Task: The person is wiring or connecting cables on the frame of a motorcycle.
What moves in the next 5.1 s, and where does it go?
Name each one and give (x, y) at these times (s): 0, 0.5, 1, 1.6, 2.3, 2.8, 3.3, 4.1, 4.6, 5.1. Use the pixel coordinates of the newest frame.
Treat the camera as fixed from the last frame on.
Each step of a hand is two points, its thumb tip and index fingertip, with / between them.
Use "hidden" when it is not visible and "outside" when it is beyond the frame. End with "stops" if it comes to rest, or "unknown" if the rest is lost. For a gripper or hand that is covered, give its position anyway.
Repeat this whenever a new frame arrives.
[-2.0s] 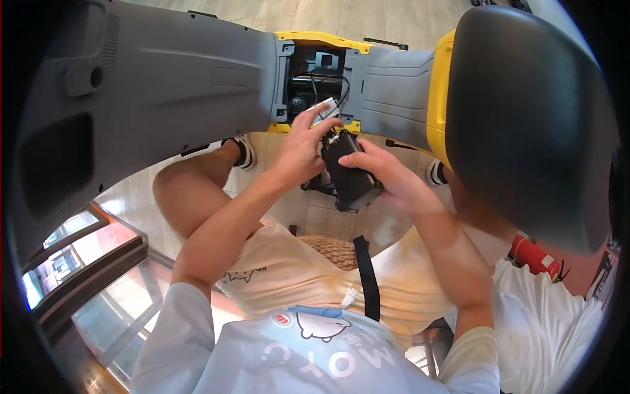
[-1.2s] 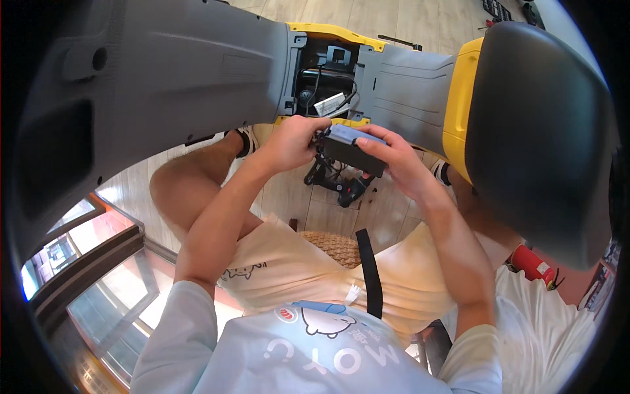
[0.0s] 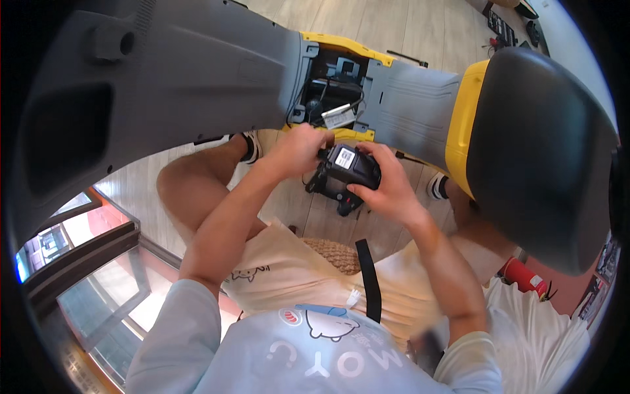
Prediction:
black electronic control box: (353, 166) (350, 166) (336, 190) (340, 196) (362, 195) (387, 187) (390, 183) (349, 197) (365, 188) (352, 193)
black cable bundle with white tag: (319, 165) (317, 152) (320, 152) (309, 143) (328, 155) (346, 148) (330, 155) (333, 144) (307, 165) (309, 174)
left hand: (316, 154)/(328, 143) (314, 151)/(331, 137) (321, 124)/(311, 111) (312, 113)/(311, 133) (306, 154)/(303, 160) (334, 157)/(325, 154) (315, 118)/(324, 131) (363, 135)/(360, 135) (283, 116)/(290, 121) (305, 144)/(312, 159)
right hand: (355, 185)/(361, 146) (353, 188)/(355, 155) (330, 210)/(337, 208) (339, 197)/(325, 195) (364, 198)/(353, 194) (389, 187)/(372, 183) (394, 184)/(375, 178) (347, 203)/(337, 197) (361, 198)/(353, 189) (349, 202)/(346, 192)

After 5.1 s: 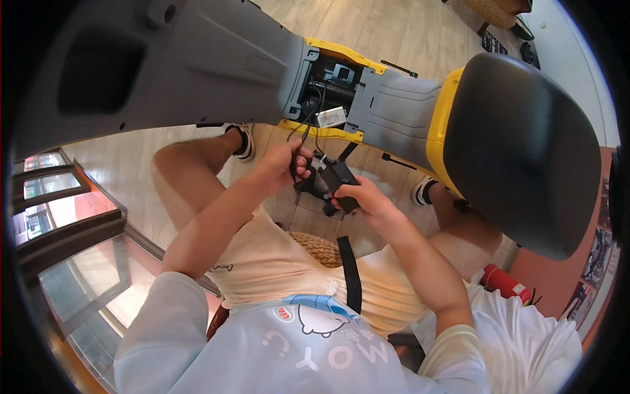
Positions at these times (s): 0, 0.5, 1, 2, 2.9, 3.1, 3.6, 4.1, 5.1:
black electronic control box: (341, 185) (335, 196) (335, 190) (333, 193) (329, 192) (327, 198) (326, 178) (330, 182) (336, 181)
black cable bundle with white tag: (301, 164) (318, 175) (321, 168) (324, 171) (326, 166) (324, 174) (319, 155) (326, 153) (337, 151)
left hand: (300, 137)/(306, 151) (319, 155)/(326, 167) (317, 150)/(330, 151) (326, 158)/(336, 155) (337, 154)/(343, 162) (333, 161)/(336, 169) (326, 138)/(332, 147) (332, 146)/(333, 151) (336, 160)/(338, 149)
right hand: (337, 194)/(334, 185) (328, 212)/(333, 192) (325, 208)/(338, 184) (320, 207)/(332, 192) (319, 201)/(324, 192) (316, 206)/(319, 194) (320, 174)/(326, 169) (333, 140)/(321, 139) (334, 134)/(327, 138)

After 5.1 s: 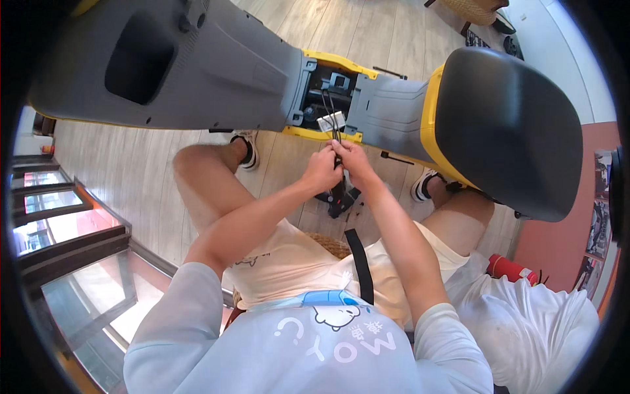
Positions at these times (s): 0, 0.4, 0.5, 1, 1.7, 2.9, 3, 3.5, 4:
black electronic control box: (338, 185) (338, 186) (341, 184) (339, 177) (336, 183) (344, 173) (338, 171) stops
black cable bundle with white tag: (337, 158) (333, 168) (325, 168) (325, 168) (325, 170) (321, 155) (316, 151) (329, 148) (318, 145)
left hand: (336, 166)/(337, 156) (331, 177)/(326, 166) (332, 184)/(320, 172) (329, 169)/(318, 163) (354, 206)/(329, 195) (313, 113)/(313, 115) (310, 108)/(312, 109) (351, 116)/(359, 116) (305, 126)/(291, 139)
right hand: (333, 142)/(327, 147) (337, 150)/(332, 160) (340, 149)/(336, 159) (342, 141)/(337, 149) (345, 143)/(342, 149) (343, 135)/(337, 151) (338, 140)/(334, 154) (338, 142)/(337, 157) (339, 143)/(339, 157)

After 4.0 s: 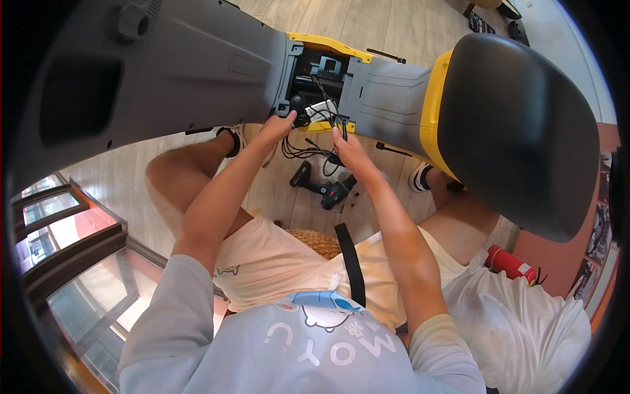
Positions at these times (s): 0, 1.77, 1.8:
black electronic control box: (337, 159) (348, 169) (347, 170)
black cable bundle with white tag: (313, 131) (340, 100) (337, 98)
left hand: (299, 111)/(285, 124) (331, 103)/(343, 88) (331, 105)/(343, 91)
right hand: (336, 130)/(335, 145) (341, 144)/(341, 147) (339, 145)/(338, 147)

